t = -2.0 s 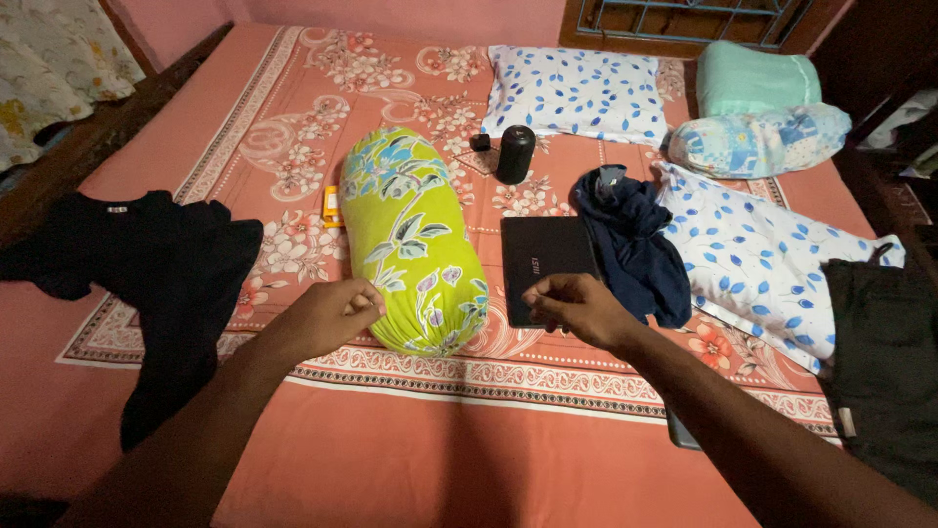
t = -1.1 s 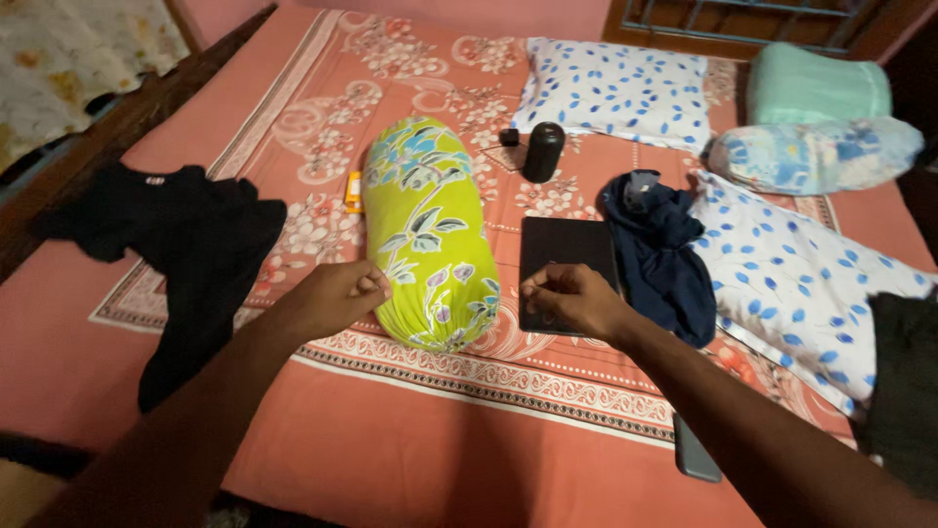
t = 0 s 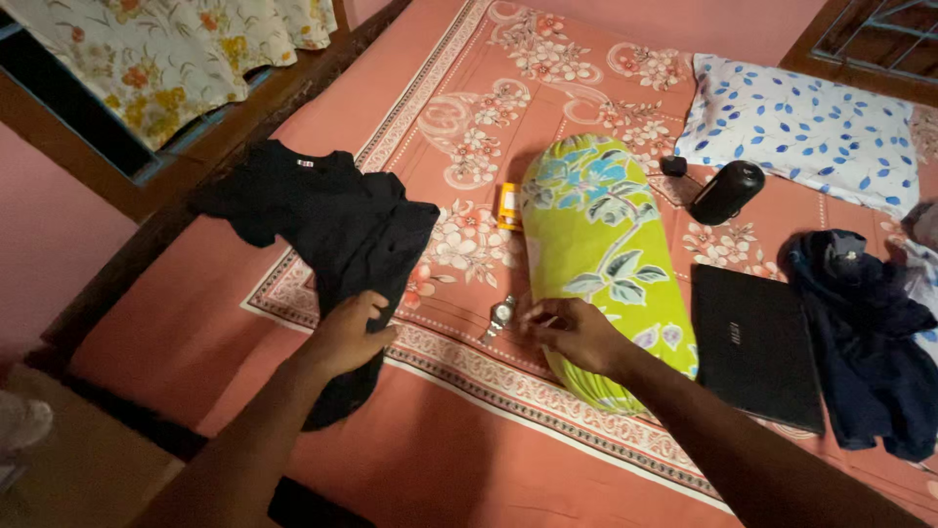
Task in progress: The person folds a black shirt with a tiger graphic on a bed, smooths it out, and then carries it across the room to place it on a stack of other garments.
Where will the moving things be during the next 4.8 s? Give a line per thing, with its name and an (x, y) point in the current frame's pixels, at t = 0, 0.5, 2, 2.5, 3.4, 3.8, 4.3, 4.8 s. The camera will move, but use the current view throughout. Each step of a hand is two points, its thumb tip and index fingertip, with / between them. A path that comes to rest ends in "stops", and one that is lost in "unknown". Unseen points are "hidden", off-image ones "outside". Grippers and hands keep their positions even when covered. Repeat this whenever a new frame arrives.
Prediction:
black t-shirt with tiger graphic: (352, 242) (352, 242) (331, 271) (364, 293) (529, 403) (590, 428) (656, 469) outside
left hand: (395, 333)/(378, 303) (351, 318)/(311, 277) (357, 295)/(358, 311) (364, 303)/(331, 258) (585, 345)/(625, 313) (649, 391)/(642, 353) (599, 455)/(591, 410) (558, 515)/(553, 459)
right hand: (535, 336)/(526, 328) (451, 323)/(468, 305) (378, 282)/(377, 308) (413, 277)/(423, 305) (614, 417)/(584, 333) (675, 426)/(680, 451) (768, 480)/(743, 449) outside

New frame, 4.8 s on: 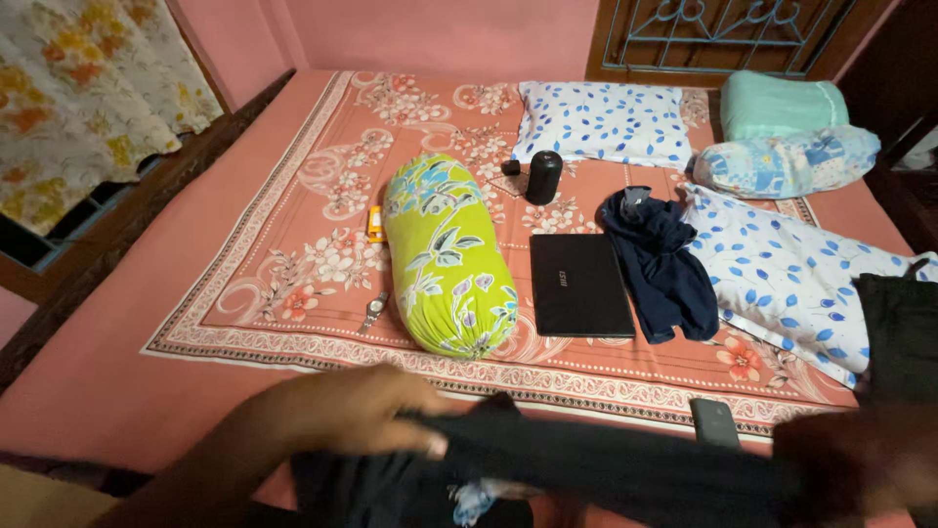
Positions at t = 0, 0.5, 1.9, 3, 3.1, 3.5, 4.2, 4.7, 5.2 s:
black t-shirt with tiger graphic: (542, 469) (552, 469) (541, 425) stops
lime green floral bolster pillow: (447, 254) (447, 254) (447, 254) (473, 145) (471, 139) (463, 111) (476, 130) (502, 163) (502, 163)
left hand: (438, 455)/(445, 418) (440, 383)/(437, 367) (496, 290)/(484, 269) (487, 218)/(478, 211) (484, 205)/(471, 199) (473, 152)/(459, 149) (471, 203)/(461, 192) (485, 303)/(481, 299) (483, 360)/(479, 321)
right hand: (786, 507)/(789, 465) (735, 448)/(740, 421) (582, 307)/(597, 289) (518, 236)/(525, 231) (517, 224)/(524, 221) (512, 165)/(519, 162) (513, 206)/(523, 199) (558, 323)/(560, 303) (648, 382)/(651, 366)

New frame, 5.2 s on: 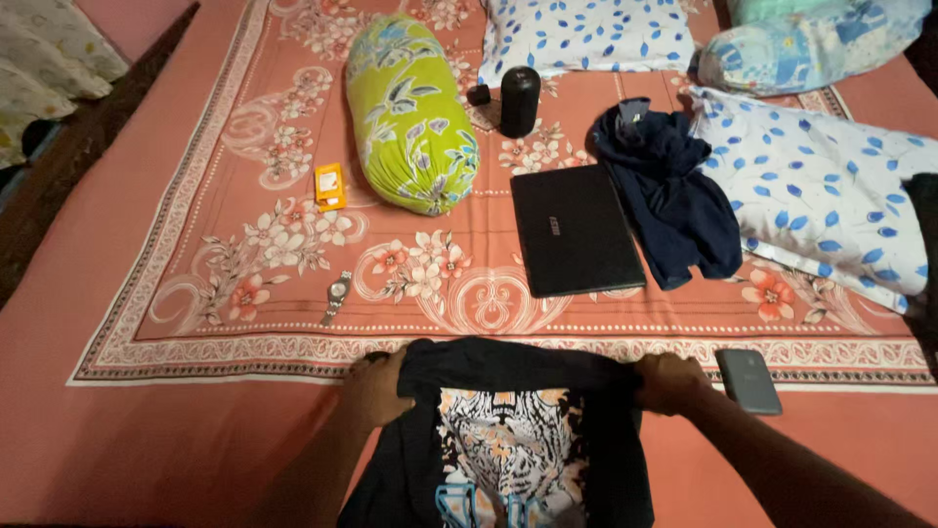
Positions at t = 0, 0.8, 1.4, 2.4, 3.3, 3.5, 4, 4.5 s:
black t-shirt with tiger graphic: (506, 443) (492, 444) (480, 422) (450, 389) (516, 389) (509, 408) (470, 348) (429, 293)
left hand: (411, 404)/(401, 347) (492, 347)/(494, 332) (432, 303)/(398, 277) (314, 247)/(342, 254) (475, 392)/(491, 340) (504, 422)/(500, 381) (467, 296)/(489, 265) (249, 202)/(297, 135)
right hand: (630, 395)/(631, 367) (488, 348)/(493, 297) (501, 381)/(500, 382) (583, 437)/(580, 381) (552, 326)/(508, 307) (539, 389)/(505, 343) (546, 416)/(536, 327) (564, 368)/(549, 349)

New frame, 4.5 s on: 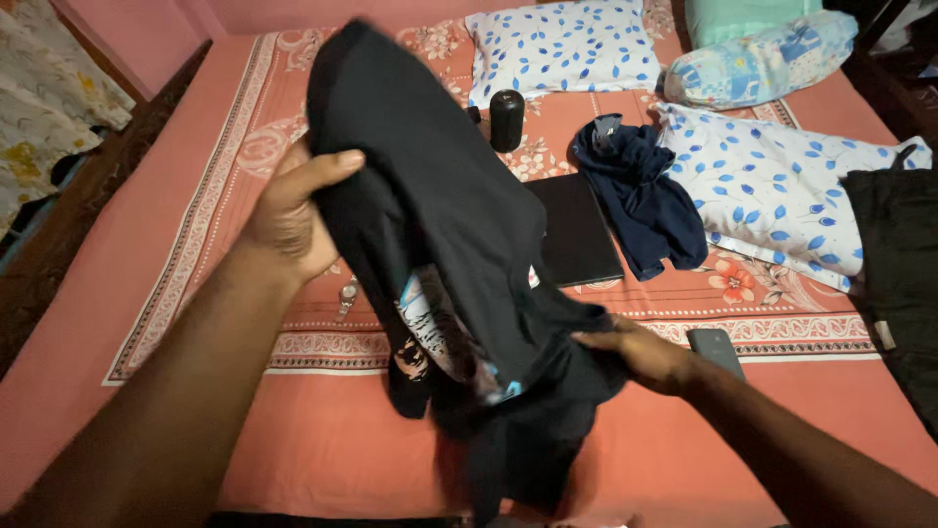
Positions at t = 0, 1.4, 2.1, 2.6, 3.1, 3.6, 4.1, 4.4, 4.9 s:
black t-shirt with tiger graphic: (462, 279) (518, 382) (529, 384) (523, 385) (528, 388) (526, 384) (537, 388) (543, 401) (539, 408)
left hand: (355, 159)/(380, 123) (392, 277)/(389, 240) (414, 325)/(386, 287) (428, 374)/(404, 347) (404, 379)/(384, 381) (400, 375)/(385, 375) (405, 407)/(400, 417) (405, 449)/(384, 436) (396, 501)/(389, 497)
right hand: (580, 339)/(567, 329) (606, 318)/(610, 307) (630, 321)/(637, 287) (639, 304)/(642, 302) (657, 327)/(690, 327) (632, 359)/(637, 369) (669, 368)/(664, 391) (700, 417)/(699, 413) (724, 464)/(735, 465)

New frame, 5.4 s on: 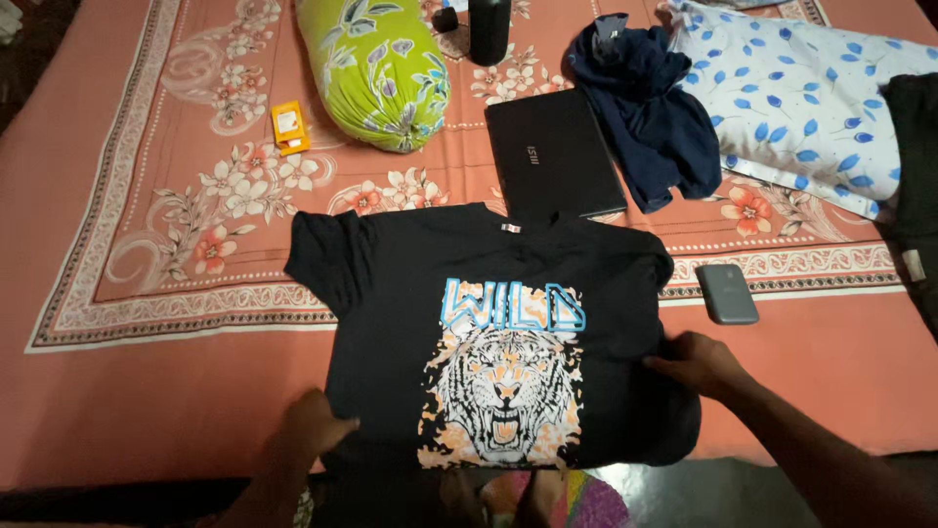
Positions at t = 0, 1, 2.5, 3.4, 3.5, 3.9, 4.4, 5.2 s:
black t-shirt with tiger graphic: (501, 345) (515, 357) (523, 371) (506, 331) (501, 322) (484, 316) (483, 330) (473, 324)
left hand: (357, 423)/(325, 413) (334, 424)/(319, 421) (358, 418)/(330, 398) (435, 288)/(429, 263) (438, 282)/(430, 257) (416, 264)/(407, 240) (412, 264)/(406, 221) (438, 254)/(442, 229)
right hand: (649, 363)/(672, 357) (682, 372)/(705, 355) (681, 384)/(697, 339) (583, 290)/(581, 239) (575, 279)/(572, 228) (553, 264)/(548, 210) (541, 259)/(541, 225) (534, 213)/(538, 194)

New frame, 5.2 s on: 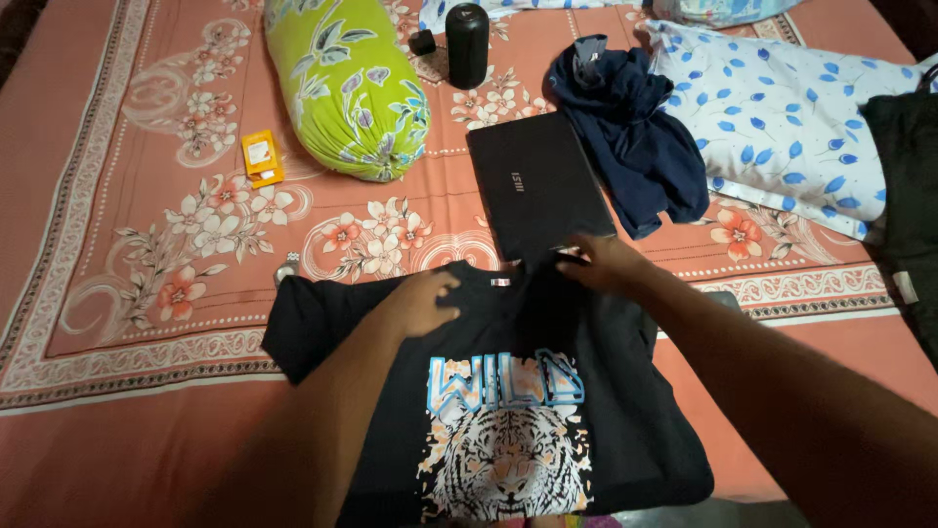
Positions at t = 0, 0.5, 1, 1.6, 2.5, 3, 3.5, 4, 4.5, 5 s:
black t-shirt with tiger graphic: (498, 396) (514, 370) (518, 379) (513, 406) (501, 416) (494, 419) (498, 420) (498, 420) (508, 420) (512, 406)
left hand: (458, 317)/(461, 287) (423, 327)/(409, 280) (393, 324)/(372, 274) (337, 335)/(315, 316) (289, 347)/(260, 338) (295, 350)/(289, 326) (278, 351)/(273, 333) (290, 364)/(283, 339) (352, 370)/(342, 323) (359, 399)/(334, 386)
right hand: (564, 269)/(565, 244) (632, 289)/(626, 250) (639, 293)/(642, 279) (668, 289)/(662, 272) (675, 294)/(677, 289) (660, 321)/(665, 303) (699, 311)/(697, 301) (712, 313)/(721, 308) (659, 331)/(663, 303) (645, 342)/(671, 314)

